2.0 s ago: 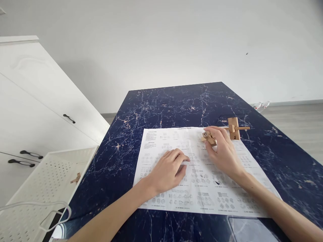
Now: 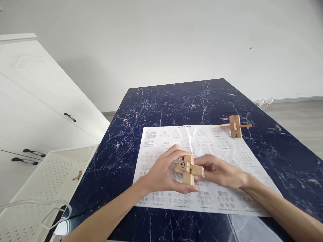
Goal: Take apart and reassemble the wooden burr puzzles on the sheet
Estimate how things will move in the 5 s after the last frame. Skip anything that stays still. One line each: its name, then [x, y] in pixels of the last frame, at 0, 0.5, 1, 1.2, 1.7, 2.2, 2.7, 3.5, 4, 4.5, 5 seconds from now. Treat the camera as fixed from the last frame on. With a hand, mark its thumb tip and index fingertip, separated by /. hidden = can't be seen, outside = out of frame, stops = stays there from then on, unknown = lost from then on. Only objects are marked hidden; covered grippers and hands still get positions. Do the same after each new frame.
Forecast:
light notched wooden block: [188, 169] [190, 172] [194, 177] [191, 163] [186, 162] [151, 128] [134, 137] stops
light notched wooden block: [195, 170] [197, 171] [199, 182] [195, 171] [178, 164] [187, 140] [182, 153] [193, 140] hidden hidden hidden
light notched wooden block: [184, 166] [183, 169] [190, 189] [183, 170] [188, 157] [192, 136] [187, 149] [181, 152] [181, 151] [180, 154] [160, 144]
left hand: [203, 196]/[194, 165] [205, 202]/[198, 166] [206, 213]/[204, 166] [201, 197]/[194, 148] [195, 178]/[189, 151] [159, 131]/[146, 119] [190, 171]/[183, 131] [189, 165]/[181, 142] [189, 162]/[184, 141] [187, 163]/[191, 151] [151, 142]/[160, 134]
right hand: [191, 179]/[196, 183] [195, 184]/[200, 199] [198, 187]/[199, 198] [193, 169]/[191, 176] [189, 164]/[190, 170] [196, 144]/[192, 150] [190, 153]/[189, 163] [199, 146]/[195, 143] [191, 148]/[187, 138] [191, 147]/[189, 146] [193, 148]/[191, 148]

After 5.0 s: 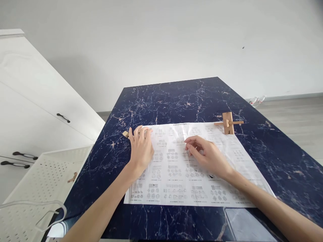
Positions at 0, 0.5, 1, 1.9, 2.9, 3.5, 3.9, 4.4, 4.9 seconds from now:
light notched wooden block: [155, 142] [139, 134] stops
flat brown wooden piece with side notch: [232, 123] [232, 123] [228, 121] [177, 155] [177, 152] [180, 158] [179, 158] [180, 160] [179, 152]
flat brown wooden piece with side notch: [228, 123] [228, 123] [224, 120] [174, 147] [171, 150] [172, 156] [171, 155] [170, 159] [169, 153]
flat brown wooden piece with closed slot: [228, 123] [228, 123] [225, 119] [179, 145] [182, 146] [184, 157] [183, 156] [184, 159] [179, 157]
left hand: [147, 141]/[156, 133] [172, 153]/[179, 153] [171, 154]/[178, 153] [183, 168]/[178, 138] [184, 172]/[179, 138] [188, 184]/[182, 141] [187, 180]/[182, 141] [186, 183]/[183, 141] [186, 182]/[182, 138]
right hand: [188, 145]/[185, 146] [217, 128]/[218, 118] [217, 127]/[222, 121] [184, 154]/[186, 158] [194, 144]/[187, 149] [185, 151]/[186, 164] [184, 152]/[184, 162] [186, 155]/[188, 166] [184, 154]/[190, 164]

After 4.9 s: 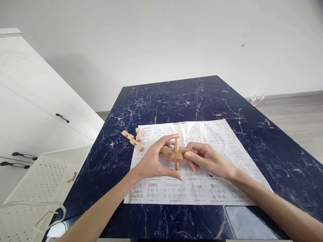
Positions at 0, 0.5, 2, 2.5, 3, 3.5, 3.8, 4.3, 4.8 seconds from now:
flat brown wooden piece with side notch: [177, 151] [170, 144] [141, 139] stops
flat brown wooden piece with side notch: [167, 153] [167, 156] [175, 149] [173, 147] [167, 135] [163, 143] [166, 140] [157, 140] [148, 140]
flat brown wooden piece with closed slot: [177, 157] [175, 161] [186, 152] [190, 148] [214, 129] [188, 143] [176, 140] [164, 138] [154, 135]
left hand: [185, 181]/[181, 137] [179, 162]/[173, 130] [179, 151]/[180, 152] [176, 146]/[177, 150] [164, 136]/[164, 142] [165, 135]/[160, 137] [159, 135]/[159, 130] [174, 149]/[174, 142] [175, 157]/[179, 158]
right hand: [183, 154]/[189, 163] [180, 159]/[187, 166] [179, 154]/[183, 152] [184, 144]/[188, 150] [208, 124]/[203, 130] [183, 148]/[179, 145] [181, 152]/[177, 135] [184, 147]/[180, 143] [185, 152]/[180, 155]

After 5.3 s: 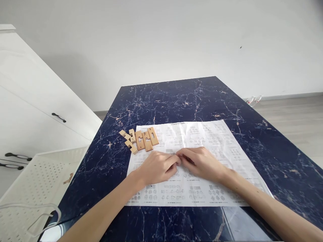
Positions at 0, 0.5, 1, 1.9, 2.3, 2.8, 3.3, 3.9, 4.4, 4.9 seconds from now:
light notched wooden block: [132, 135] [132, 135] [132, 135] [132, 135] [132, 135] [132, 135] hidden hidden [129, 132] [119, 129]
flat brown wooden piece with side notch: [147, 141] [147, 141] [147, 141] [147, 141] [147, 141] [146, 139] [146, 136] [153, 144] stops
flat brown wooden piece with closed slot: [153, 136] [153, 136] [153, 136] [153, 136] [153, 136] [152, 140] [153, 136] [161, 141] stops
left hand: [174, 163]/[178, 166] [174, 162]/[178, 167] [174, 162]/[178, 167] [174, 162]/[177, 166] [174, 162]/[177, 166] [157, 138]/[157, 135] [160, 142]/[149, 128] [145, 132]/[136, 124] [138, 131]/[131, 128] [125, 125]/[122, 130]

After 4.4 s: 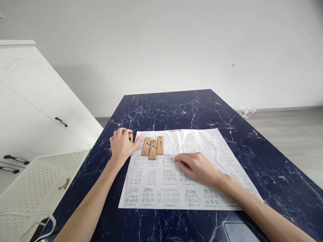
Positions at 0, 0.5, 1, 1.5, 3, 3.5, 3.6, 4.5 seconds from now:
light notched wooden block: hidden hidden [126, 130] hidden [168, 162] stops
light notched wooden block: hidden hidden [127, 132] [188, 150] [182, 164] [176, 154] [176, 152] [175, 156]
light notched wooden block: [131, 137] [122, 134] [127, 136] hidden [163, 166] [159, 160] [156, 156] [170, 160]
flat brown wooden piece with side notch: [146, 146] [146, 146] [146, 146] [146, 146] [136, 145] stops
flat brown wooden piece with side notch: [153, 149] [153, 149] [153, 149] [153, 149] [142, 143] [140, 149] stops
left hand: [139, 136]/[133, 134] [127, 130]/[124, 135] [128, 123]/[130, 132] [191, 154]/[188, 159] [169, 163]/[159, 158] [155, 145]/[157, 161] [151, 141]/[157, 159] [179, 167]/[176, 145]
right hand: [180, 161]/[174, 164] [181, 162]/[175, 164] [181, 161]/[175, 165] [184, 154]/[185, 159] [177, 169]/[181, 165] [179, 159]/[180, 161] [179, 159]/[179, 159] [178, 161]/[179, 155]

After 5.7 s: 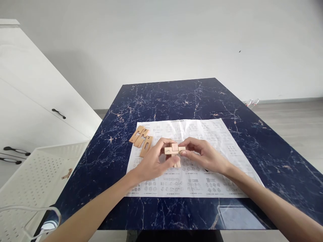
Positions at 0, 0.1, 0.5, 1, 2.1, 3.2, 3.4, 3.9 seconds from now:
light notched wooden block: [170, 151] [170, 151] [170, 151] [173, 152] [183, 155] [177, 149] [176, 150] [180, 149]
light notched wooden block: [175, 150] [174, 147] [160, 133] [161, 133] [175, 145] [172, 146] [172, 147] [170, 148]
light notched wooden block: [176, 157] [175, 155] [162, 138] [163, 137] [175, 154] stops
left hand: [180, 159]/[177, 147] [185, 170]/[177, 144] [172, 141]/[164, 129] [172, 143]/[163, 127] [184, 168]/[179, 139] [184, 164]/[177, 138] [185, 168]/[179, 138] [184, 166]/[179, 136]
right hand: [180, 152]/[178, 151] [180, 149]/[179, 150] [173, 165]/[169, 137] [173, 159]/[170, 142] [185, 161]/[175, 144] [182, 147]/[179, 141] [181, 151]/[180, 147] [183, 145]/[187, 164]

